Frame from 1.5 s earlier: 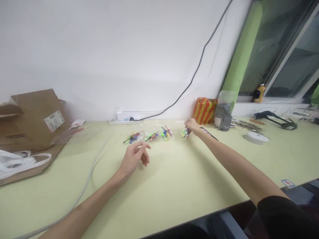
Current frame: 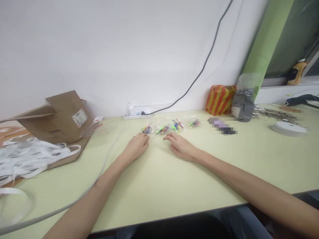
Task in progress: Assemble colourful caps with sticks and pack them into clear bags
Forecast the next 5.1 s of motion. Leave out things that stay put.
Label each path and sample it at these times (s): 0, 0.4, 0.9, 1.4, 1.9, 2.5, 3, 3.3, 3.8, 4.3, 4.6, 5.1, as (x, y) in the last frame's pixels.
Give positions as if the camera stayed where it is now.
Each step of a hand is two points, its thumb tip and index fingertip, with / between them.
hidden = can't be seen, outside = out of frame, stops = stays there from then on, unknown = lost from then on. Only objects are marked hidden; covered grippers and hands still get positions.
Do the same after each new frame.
clear zip bag: (147, 130) (149, 146) (160, 146) (165, 144) (168, 144) (172, 144) (173, 145) (175, 143) (179, 134) (195, 122) (176, 125) (157, 129)
yellow round cap: hidden hidden hidden (162, 150) (169, 150) stops
white arrow stick with cap: hidden (156, 146) (164, 141) hidden hidden hidden hidden (173, 140) hidden hidden hidden hidden
green arrow stick with cap: hidden hidden (157, 151) (168, 151) (175, 149) stops
left hand: (148, 141)/(150, 143) (145, 133)/(149, 133) (149, 140)/(150, 134) (153, 146)/(155, 135) (155, 144)/(160, 140) (166, 154)/(167, 139) (167, 156)/(168, 140) (167, 156)/(168, 139) (168, 157)/(167, 137) (169, 158)/(170, 140) (167, 144)/(170, 138) (155, 131)/(148, 122)
right hand: (174, 146)/(164, 141) (169, 150)/(163, 151) (172, 140)/(176, 146) (174, 140)/(176, 141) (182, 139)/(181, 131) (181, 138)/(180, 138) (182, 140)/(178, 137) (180, 139)/(181, 134) (186, 122)/(191, 119) (207, 110)/(214, 105) (190, 129)/(180, 124) (174, 147)/(169, 132)

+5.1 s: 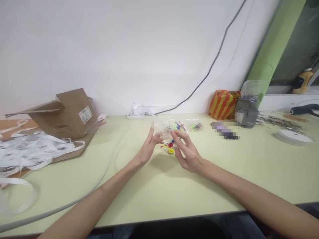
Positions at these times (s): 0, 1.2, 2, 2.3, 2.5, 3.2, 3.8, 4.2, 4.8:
clear zip bag: (163, 129) (146, 133) (141, 127) stops
yellow round cap: (171, 151) (171, 151) (170, 150) (171, 146) (173, 147) (174, 138) (167, 143) (170, 143) (166, 148)
yellow arrow stick: (167, 150) (167, 150) (166, 148) (169, 146) (170, 146) (171, 137) (169, 144) (171, 140) (178, 153)
left hand: (159, 132)/(152, 123) (140, 130)/(129, 120) (147, 140)/(148, 137) (146, 139)/(150, 135) (150, 137)/(155, 134) (169, 144)/(169, 143) (168, 149)/(168, 149) (172, 148)/(170, 152) (167, 151)/(170, 150)
right hand: (177, 149)/(174, 133) (174, 147)/(167, 141) (171, 149)/(166, 146) (175, 145)/(173, 146) (176, 144)/(176, 146) (176, 137)/(174, 139) (169, 145)/(169, 146) (171, 142)/(172, 146) (173, 145)/(181, 151)

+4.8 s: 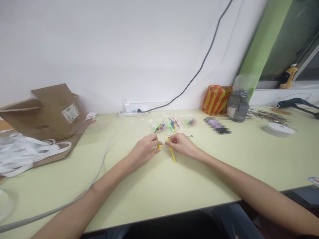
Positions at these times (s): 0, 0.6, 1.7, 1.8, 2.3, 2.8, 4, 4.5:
yellow round cap: (159, 146) (160, 150) (160, 151) (160, 151) (160, 153) stops
yellow arrow stick: (171, 151) (174, 153) (165, 155) stops
red round cap: hidden hidden hidden hidden hidden (178, 139) (162, 138) (153, 140)
red arrow stick: hidden hidden hidden hidden hidden (175, 138) (164, 137) (173, 148)
left hand: (160, 149)/(163, 147) (162, 153)/(163, 152) (161, 154)/(161, 151) (161, 154)/(161, 152) (162, 156)/(161, 156) (163, 151)/(164, 148) (163, 143)/(163, 147) (157, 142)/(156, 141)
right hand: (166, 142)/(174, 148) (170, 151)/(171, 152) (167, 151)/(164, 153) (167, 152)/(164, 153) (166, 154)/(164, 155) (181, 136)/(180, 136) (164, 141)/(167, 142) (170, 143)/(170, 141)

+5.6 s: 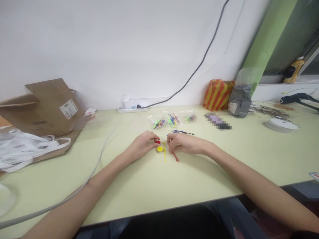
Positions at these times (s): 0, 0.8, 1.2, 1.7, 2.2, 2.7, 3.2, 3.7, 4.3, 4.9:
red arrow stick: (174, 153) (170, 154) (170, 155) (169, 154) stops
black round cap: hidden hidden hidden hidden hidden (187, 126) (161, 135) (161, 138) (154, 133) (161, 147)
black arrow stick: (187, 133) (187, 133) (187, 133) (187, 133) (186, 129) (185, 126) (164, 135) (165, 137) (169, 135) (179, 142)
left hand: (160, 144)/(160, 143) (160, 142)/(162, 143) (157, 140)/(162, 140) (159, 142)/(163, 142) (158, 140)/(163, 139) (158, 140)/(162, 139) (164, 140)/(164, 137) (163, 143)/(163, 142) (154, 136)/(157, 132) (160, 150)/(162, 148)
right hand: (175, 149)/(172, 156) (174, 148)/(170, 153) (173, 151)/(170, 155) (169, 150)/(168, 154) (180, 132)/(177, 132) (188, 126)/(188, 128) (162, 138)/(163, 143) (162, 137)/(168, 142) (166, 137)/(170, 140) (172, 138)/(177, 141)

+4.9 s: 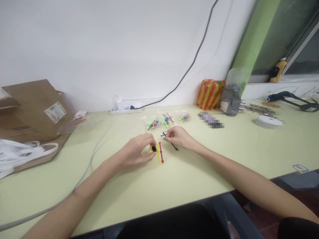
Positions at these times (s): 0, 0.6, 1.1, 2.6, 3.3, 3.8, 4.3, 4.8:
black round cap: (154, 149) (153, 159) stops
black arrow stick: (171, 143) (171, 152) (166, 153) (160, 155) stops
blue round cap: (169, 132) (169, 132) (169, 132) (167, 132) (153, 137) (151, 139) (156, 142) (147, 137)
blue arrow stick: (163, 135) (163, 135) (163, 135) (164, 132) (154, 137) (149, 141) (158, 139) (161, 125)
left hand: (153, 152)/(155, 150) (153, 161)/(152, 161) (153, 159)/(146, 159) (149, 141)/(146, 147) (155, 141)/(158, 133) (155, 142)/(153, 138) (158, 146)/(158, 146) (150, 140)/(150, 140)
right hand: (166, 139)/(170, 141) (171, 150)/(171, 151) (167, 152)/(167, 153) (170, 132)/(169, 132) (155, 136)/(155, 131) (156, 143)/(151, 139) (157, 145)/(159, 143) (162, 131)/(166, 133)

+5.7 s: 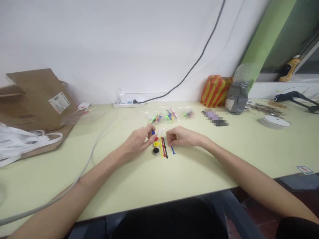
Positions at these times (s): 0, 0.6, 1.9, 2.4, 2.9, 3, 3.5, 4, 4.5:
blue round cap: (153, 132) (156, 135) (167, 132) (171, 137) (169, 138) (169, 138) (169, 138) hidden hidden
white arrow stick with cap: (161, 131) (161, 131) (161, 131) (161, 131) (161, 131) (161, 131) (161, 130) (151, 124) (149, 122)
left hand: (156, 135)/(154, 135) (157, 138)/(158, 135) (157, 136)/(159, 128) (152, 135)/(158, 129) (152, 136)/(158, 130) (153, 136)/(158, 131) (153, 136)/(159, 131) (153, 129)/(153, 133) (149, 125)/(149, 134)
right hand: (170, 146)/(172, 146) (169, 141)/(167, 142) (167, 133)/(166, 131) (172, 138)/(170, 138) (173, 133)/(169, 132) (171, 129)/(167, 130) (165, 129)/(159, 130) (165, 133)/(150, 122) (163, 137)/(149, 123)

